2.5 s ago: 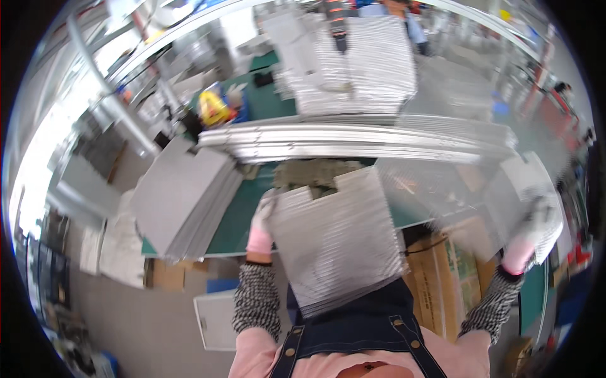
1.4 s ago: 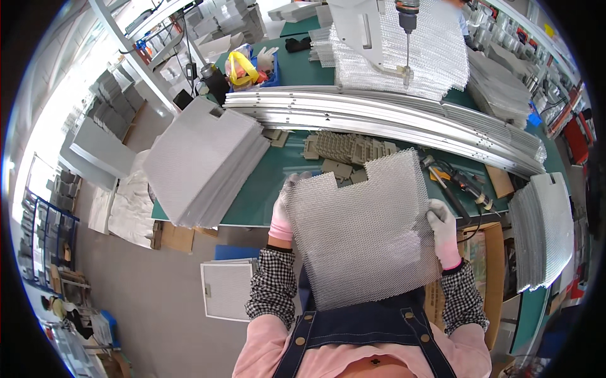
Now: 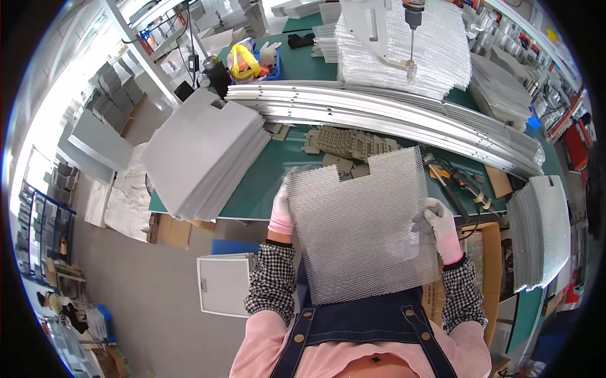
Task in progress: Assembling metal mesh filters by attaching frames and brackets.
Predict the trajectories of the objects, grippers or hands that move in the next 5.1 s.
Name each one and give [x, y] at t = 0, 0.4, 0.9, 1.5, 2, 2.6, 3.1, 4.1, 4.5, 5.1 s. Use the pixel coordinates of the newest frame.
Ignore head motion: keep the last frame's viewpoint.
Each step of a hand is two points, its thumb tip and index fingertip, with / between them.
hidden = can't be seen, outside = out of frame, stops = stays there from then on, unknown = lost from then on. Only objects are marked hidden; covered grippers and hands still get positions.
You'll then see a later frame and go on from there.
notched metal mesh panel: [363, 232] [362, 232] [363, 231] [342, 192] [365, 182] [375, 253] [371, 228] [375, 238] [375, 238] [373, 229]
small olive bracket plate: hidden hidden hidden hidden hidden [406, 162] [439, 136] [375, 193] [379, 195] [370, 185]
left hand: [291, 178]/[304, 167] [276, 173]/[305, 167] [289, 180]/[303, 173] [221, 167]/[222, 143] [287, 162]/[295, 147] [303, 234]/[308, 228] [312, 195]/[318, 186] [352, 206]/[350, 182] [366, 211]/[352, 192] [346, 182]/[352, 167]
right hand: [426, 211]/[422, 203] [424, 212]/[420, 204] [425, 212]/[420, 205] [400, 218]/[395, 193] [413, 205]/[412, 192] [414, 184]/[418, 172] [439, 145]/[442, 137] [393, 189]/[394, 191] [395, 190]/[396, 191] [398, 192]/[386, 172]

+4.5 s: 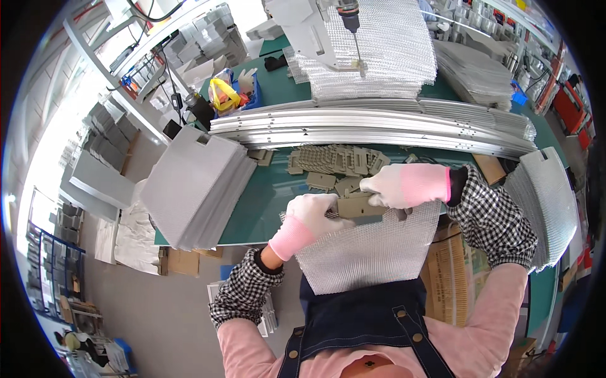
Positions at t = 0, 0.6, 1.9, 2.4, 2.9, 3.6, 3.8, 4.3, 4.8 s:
notched metal mesh panel: [362, 248] [361, 239] [359, 231] [360, 235] [354, 244] [358, 253] [359, 252] [362, 253] [359, 240]
small olive bracket plate: [360, 206] [352, 197] [353, 189] [366, 193] [361, 208] [369, 221] [364, 223] [360, 218] [355, 213]
aluminum frame strip: hidden hidden hidden [298, 146] [304, 208] [324, 219] [323, 218] [331, 219] [341, 204]
left hand: [351, 223]/[335, 207] [328, 199]/[332, 183] [291, 196]/[290, 190] [303, 198]/[309, 195] [294, 217]/[298, 218] [309, 228]/[302, 225] [316, 227]/[309, 226] [315, 229]/[309, 218] [288, 228]/[280, 213]
right hand: [373, 200]/[376, 200] [380, 200]/[367, 182] [438, 129]/[439, 121] [406, 138]/[404, 133] [338, 204]/[339, 197] [360, 219]/[362, 212] [350, 221]/[354, 212] [350, 226]/[351, 215] [421, 190]/[425, 185]

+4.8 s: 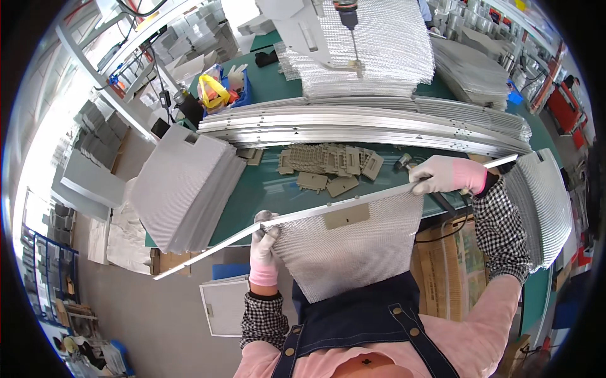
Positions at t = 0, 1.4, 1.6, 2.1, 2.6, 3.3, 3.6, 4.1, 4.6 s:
notched metal mesh panel: [350, 244] [329, 240] [336, 240] [366, 214] [358, 229] [373, 194] [379, 192] [367, 120] [354, 243]
small olive bracket plate: [347, 216] [295, 218] [321, 209] [381, 160] [367, 178] [389, 133] [405, 131] outside [285, 243]
aluminum frame strip: [331, 207] [294, 203] [306, 202] [353, 146] [341, 165] [361, 113] [376, 106] [223, 86] [273, 207]
left hand: [277, 232]/[268, 216] [254, 233]/[250, 233] [252, 230]/[252, 227] [298, 245]/[299, 244] [297, 222]/[299, 221] [296, 230]/[300, 231] [297, 249]/[292, 235] [261, 214]/[264, 198] [306, 264]/[309, 252]
right hand: [415, 193]/[418, 187] [385, 237]/[383, 227] [401, 238]/[397, 232] [432, 227]/[424, 222] [424, 236]/[417, 229] [444, 214]/[433, 207] [449, 214]/[437, 206] [487, 167]/[485, 145] [365, 185]/[366, 179]

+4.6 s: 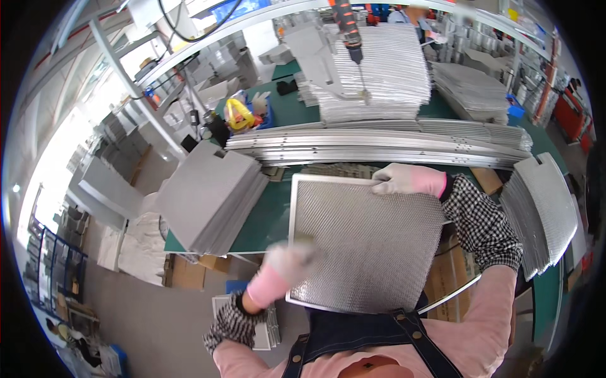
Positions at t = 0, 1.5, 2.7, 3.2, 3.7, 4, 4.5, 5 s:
notched metal mesh panel: [365, 246] [351, 258] [343, 196] [361, 236] [356, 241] [357, 243] [374, 250] [371, 250]
small olive bracket plate: [303, 245] hidden [342, 230] [376, 285] [374, 289] stops
aluminum frame strip: [294, 213] [282, 296] [428, 205] [430, 251] [422, 254] [421, 252] [431, 252] [429, 260]
left hand: [321, 264]/[324, 252] [378, 202]/[374, 193] [248, 189]/[249, 175] [283, 231]/[291, 235] [362, 185]/[357, 168] [366, 199]/[360, 190] [347, 223]/[344, 212] [344, 219]/[345, 202]
right hand: [373, 192]/[375, 190] [397, 199]/[401, 196] [442, 176]/[444, 159] [417, 180]/[413, 175] [374, 184]/[378, 186] [382, 193]/[381, 186] [427, 206]/[429, 200] [364, 215]/[362, 206]

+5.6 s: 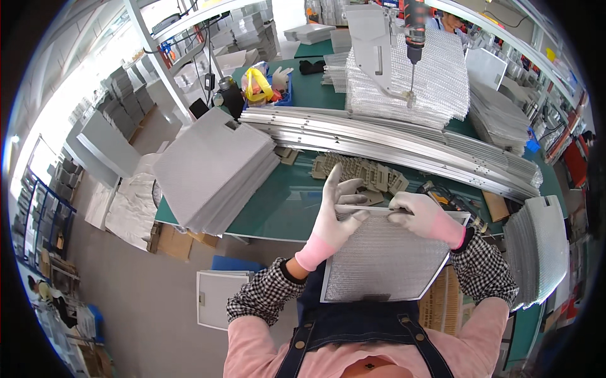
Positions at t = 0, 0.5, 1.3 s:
left hand: [364, 210]/[339, 166] [353, 241]/[355, 226] [325, 226]/[318, 210]
right hand: [391, 220]/[393, 212] [406, 234]/[389, 219] [347, 233]/[340, 211]

